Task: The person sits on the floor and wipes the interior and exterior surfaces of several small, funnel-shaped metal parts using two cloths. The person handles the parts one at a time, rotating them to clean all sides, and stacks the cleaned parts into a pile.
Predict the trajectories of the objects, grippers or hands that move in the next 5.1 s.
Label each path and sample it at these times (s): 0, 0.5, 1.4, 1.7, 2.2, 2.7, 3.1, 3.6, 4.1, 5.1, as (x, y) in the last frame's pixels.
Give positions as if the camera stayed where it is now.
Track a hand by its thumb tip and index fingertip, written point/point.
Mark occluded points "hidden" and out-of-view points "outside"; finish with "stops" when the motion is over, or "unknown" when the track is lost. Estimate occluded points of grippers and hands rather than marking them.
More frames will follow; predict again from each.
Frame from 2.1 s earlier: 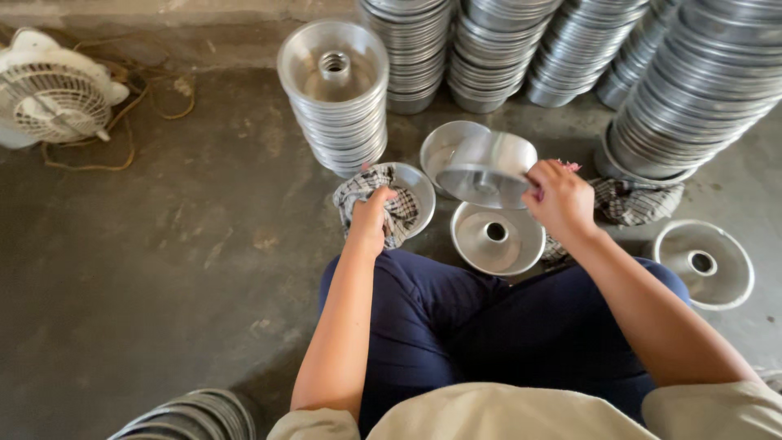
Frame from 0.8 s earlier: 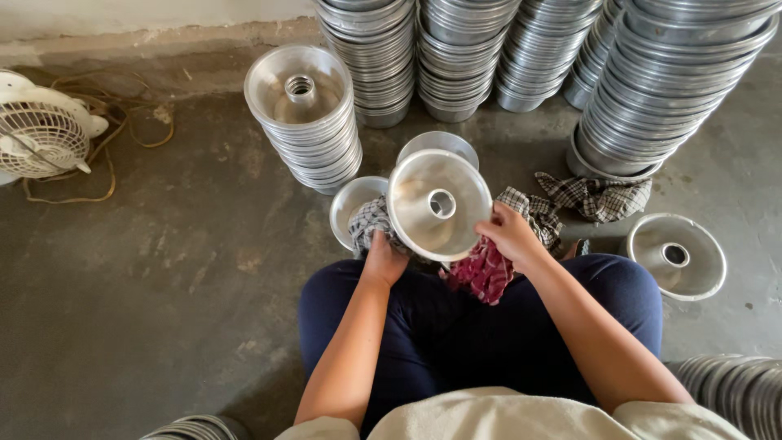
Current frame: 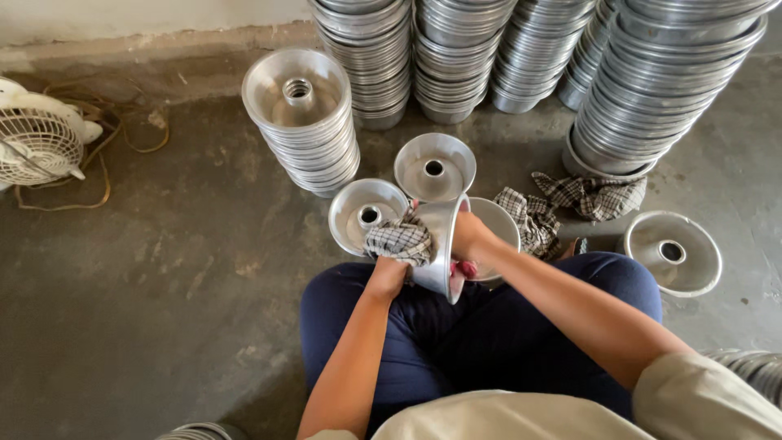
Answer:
grey checkered cloth: (398, 241) (385, 235) (396, 236) (384, 232) (390, 238) (392, 238) (402, 238) (400, 239) (398, 236) (381, 231)
red cloth: (462, 266) (455, 253) (449, 225) (428, 276) (426, 270) (427, 261) (445, 226) (443, 227) (448, 224) (435, 257)
aluminium tube cake pan: (437, 247) (430, 234) (438, 228) (443, 227) (444, 232) (449, 227) (451, 209) (440, 205) (435, 206) (437, 212)
left hand: (421, 237)/(413, 201) (399, 222)/(400, 201) (418, 235)/(420, 217) (403, 227)/(393, 198) (409, 229)/(401, 201) (412, 230)/(404, 204) (417, 234)/(408, 208) (416, 231)/(396, 200) (412, 227)/(413, 209) (396, 222)/(397, 203)
right hand: (428, 247)/(414, 215) (435, 223)/(428, 230) (443, 233)/(443, 234) (424, 284)/(418, 254) (422, 274)/(419, 243) (419, 272)/(419, 233) (429, 237)/(432, 222) (430, 234)/(431, 229) (433, 243)/(437, 239) (428, 266)/(425, 248)

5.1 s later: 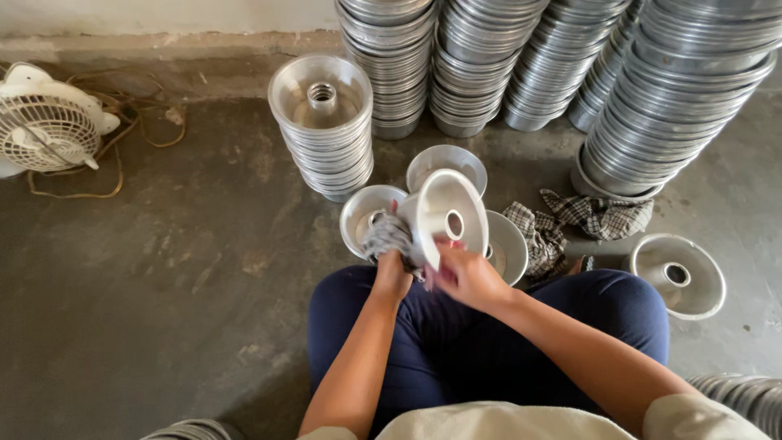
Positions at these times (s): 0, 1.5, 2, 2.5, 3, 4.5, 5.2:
grey checkered cloth: (390, 237) (388, 235) (425, 243) (379, 229) (384, 233) (415, 243) (427, 249)
red cloth: (442, 265) (539, 160) (485, 193) (464, 215) (452, 230) (497, 219) (574, 267)
aluminium tube cake pan: (446, 221) (447, 206) (441, 211) (422, 201) (417, 209) (427, 214) (552, 197)
left hand: (406, 229)/(407, 211) (394, 228)/(412, 215) (447, 252)/(454, 247) (397, 225)/(403, 216) (411, 238)/(414, 233) (448, 249)/(450, 238) (418, 224)/(437, 221)
right hand: (436, 274)/(434, 256) (492, 232)/(488, 211) (474, 199)/(455, 182) (468, 230)/(464, 206) (468, 224)/(456, 211) (470, 222)/(463, 203) (600, 219)/(606, 217)

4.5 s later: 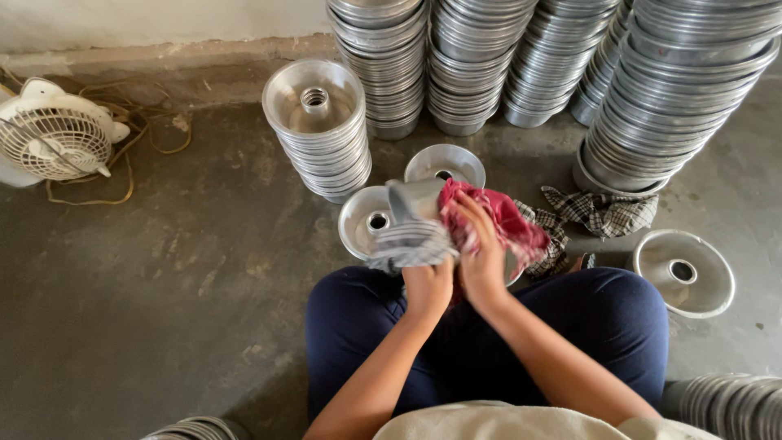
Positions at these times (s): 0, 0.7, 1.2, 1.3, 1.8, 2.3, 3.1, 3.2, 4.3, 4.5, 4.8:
grey checkered cloth: (412, 244) (423, 251) (480, 287) (488, 276) (452, 280) (389, 276) (369, 261) (363, 258) (361, 249) (380, 252) (382, 252)
red cloth: (492, 220) (575, 267) (695, 307) (693, 316) (690, 301) (540, 231) (424, 251) (425, 250) (507, 226) (514, 229) (509, 242)
aluminium tube cake pan: (424, 216) (553, 197) (721, 253) (716, 267) (687, 270) stops
aluminium tube cake pan: (376, 222) (376, 222) (376, 222) (376, 222) (376, 222) (376, 222) (372, 223) (374, 221) (459, 187) (474, 194) (477, 201)
left hand: (445, 251)/(447, 240) (415, 226)/(433, 223) (474, 287)/(460, 271) (481, 271)/(462, 262) (452, 249)/(447, 251) (352, 221)/(346, 222) (339, 234)/(333, 234) (339, 234)/(331, 233) (329, 202)/(337, 205) (345, 207)/(356, 204) (352, 213)/(364, 209)
right hand: (465, 224)/(458, 204) (600, 218)/(606, 216) (745, 290)/(751, 294) (738, 296)/(743, 302) (726, 282)/(744, 292) (562, 192)/(561, 194) (400, 226)/(417, 222) (401, 228)/(419, 222) (493, 214)/(502, 196) (507, 228)/(511, 215) (506, 245)/(508, 230)

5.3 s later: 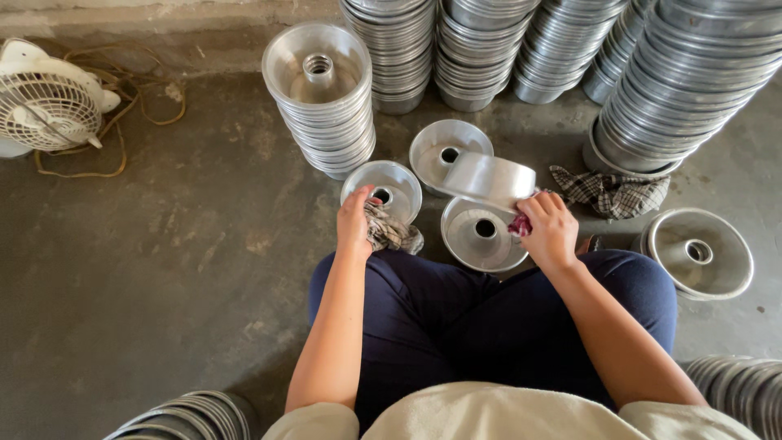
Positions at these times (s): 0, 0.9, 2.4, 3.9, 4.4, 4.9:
grey checkered cloth: (391, 230) (403, 213) (405, 231) (393, 219) (394, 223) (403, 222)
red cloth: (520, 224) (523, 237) (474, 207) (435, 252) (466, 204) (455, 227)
aluminium tube cake pan: (490, 181) (493, 169) (450, 229) (447, 217) (441, 225) (444, 224)
left hand: (359, 187)/(370, 185) (384, 188)/(380, 194) (418, 222)/(417, 205) (403, 214)/(407, 202) (396, 210)/(411, 198) (413, 213)/(414, 204)
right hand: (523, 218)/(522, 208) (532, 195)/(539, 189) (429, 240)/(419, 219) (432, 252)/(436, 257) (441, 243)/(438, 206) (459, 204)/(438, 215)

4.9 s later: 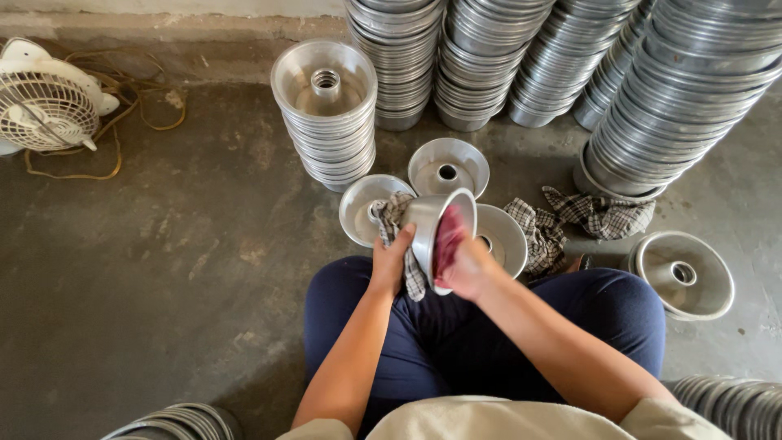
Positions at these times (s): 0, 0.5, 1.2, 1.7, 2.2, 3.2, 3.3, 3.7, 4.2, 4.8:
grey checkered cloth: (398, 235) (412, 240) (377, 234) (394, 234) (395, 239) (394, 241) (395, 239) (407, 272) (415, 250) (406, 233)
red cloth: (448, 241) (443, 243) (436, 245) (430, 259) (455, 206) (483, 246) (510, 205) (516, 197) (455, 214) (450, 270)
aluminium tube cake pan: (437, 238) (446, 243) (420, 217) (447, 236) (439, 242) (433, 229) (445, 230) (446, 235) (425, 195) (432, 198)
left hand: (408, 226)/(410, 218) (431, 237)/(421, 222) (384, 219)/(383, 209) (404, 230)/(408, 216) (405, 227)/(410, 213) (379, 211)/(402, 207) (382, 211)/(411, 211) (392, 222)/(418, 217) (402, 215)/(414, 214) (428, 222)/(429, 233)
right hand: (454, 219)/(432, 229) (426, 250)/(426, 233) (442, 258)/(441, 256) (430, 251)/(414, 255) (438, 251)/(430, 219) (466, 264)/(469, 253) (481, 229)/(479, 224) (502, 206)/(505, 193) (446, 260)/(435, 232) (471, 223)/(459, 214)

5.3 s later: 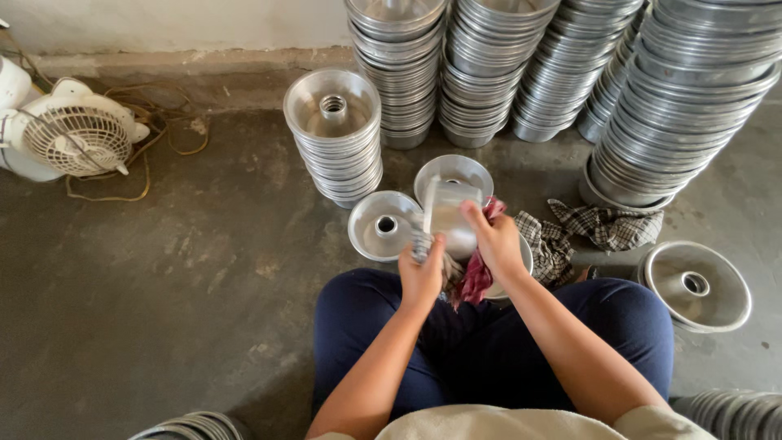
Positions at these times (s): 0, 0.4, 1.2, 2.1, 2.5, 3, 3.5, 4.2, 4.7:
grey checkered cloth: (434, 257) (429, 251) (430, 253) (478, 258) (481, 269) (449, 260) (360, 263) (368, 268) (362, 262)
red cloth: (478, 263) (473, 249) (468, 211) (669, 280) (691, 317) (679, 254) (445, 247) (434, 254) (427, 246)
aluminium tube cake pan: (452, 220) (442, 226) (432, 208) (671, 204) (716, 271) (697, 288) stops
aluminium tube cake pan: (386, 226) (386, 226) (386, 226) (386, 226) (386, 226) (386, 226) (386, 226) (382, 229) (379, 210)
left hand: (438, 237)/(441, 246) (463, 257)/(455, 248) (458, 262)/(449, 242) (489, 246)/(492, 244) (497, 258)/(499, 256) (447, 236)/(448, 237) (330, 235)/(324, 222) (355, 239)/(341, 241) (344, 225)/(335, 228)
right hand: (471, 207)/(473, 228) (475, 199)/(469, 188) (461, 232)/(466, 212) (705, 249)/(715, 254) (731, 308)/(735, 313) (693, 235)/(693, 231) (425, 216)/(431, 207) (411, 229)/(429, 229) (411, 220)/(414, 213)

